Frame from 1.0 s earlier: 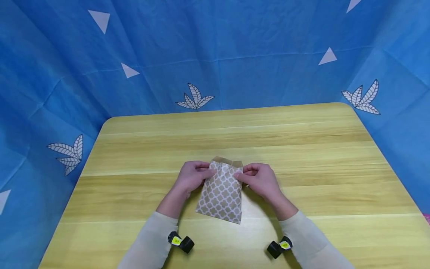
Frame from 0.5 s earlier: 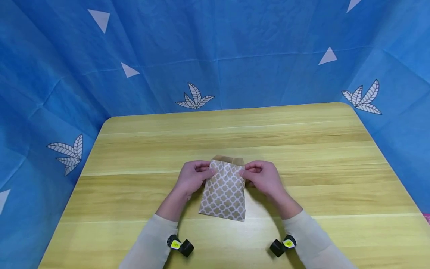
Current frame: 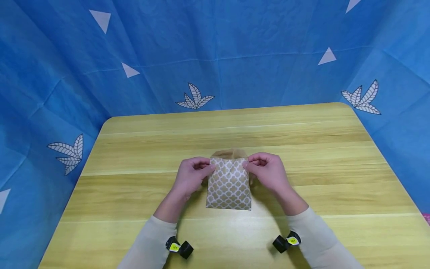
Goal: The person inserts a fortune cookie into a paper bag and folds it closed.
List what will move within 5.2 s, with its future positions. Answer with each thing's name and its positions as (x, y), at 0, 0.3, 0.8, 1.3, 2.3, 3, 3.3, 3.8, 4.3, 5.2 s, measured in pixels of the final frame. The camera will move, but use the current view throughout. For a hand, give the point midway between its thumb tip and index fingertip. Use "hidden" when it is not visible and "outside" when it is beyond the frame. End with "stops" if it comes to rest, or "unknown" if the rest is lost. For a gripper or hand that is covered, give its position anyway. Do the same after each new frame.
brown paper bag with white lattice pattern: (228, 182) (230, 177) (232, 172) (231, 173) (233, 175) (231, 179) (231, 179) (231, 182) (232, 184) (233, 187)
left hand: (215, 165) (215, 163) (213, 161) (216, 156) (216, 157) (215, 159) (214, 160) (212, 163) (217, 163) (223, 165)

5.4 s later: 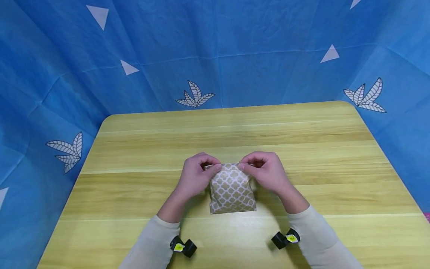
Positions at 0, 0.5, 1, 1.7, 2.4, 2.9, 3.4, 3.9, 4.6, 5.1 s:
left hand: (222, 165) (222, 166) (225, 168) (222, 167) (221, 168) (226, 169) (214, 168) stops

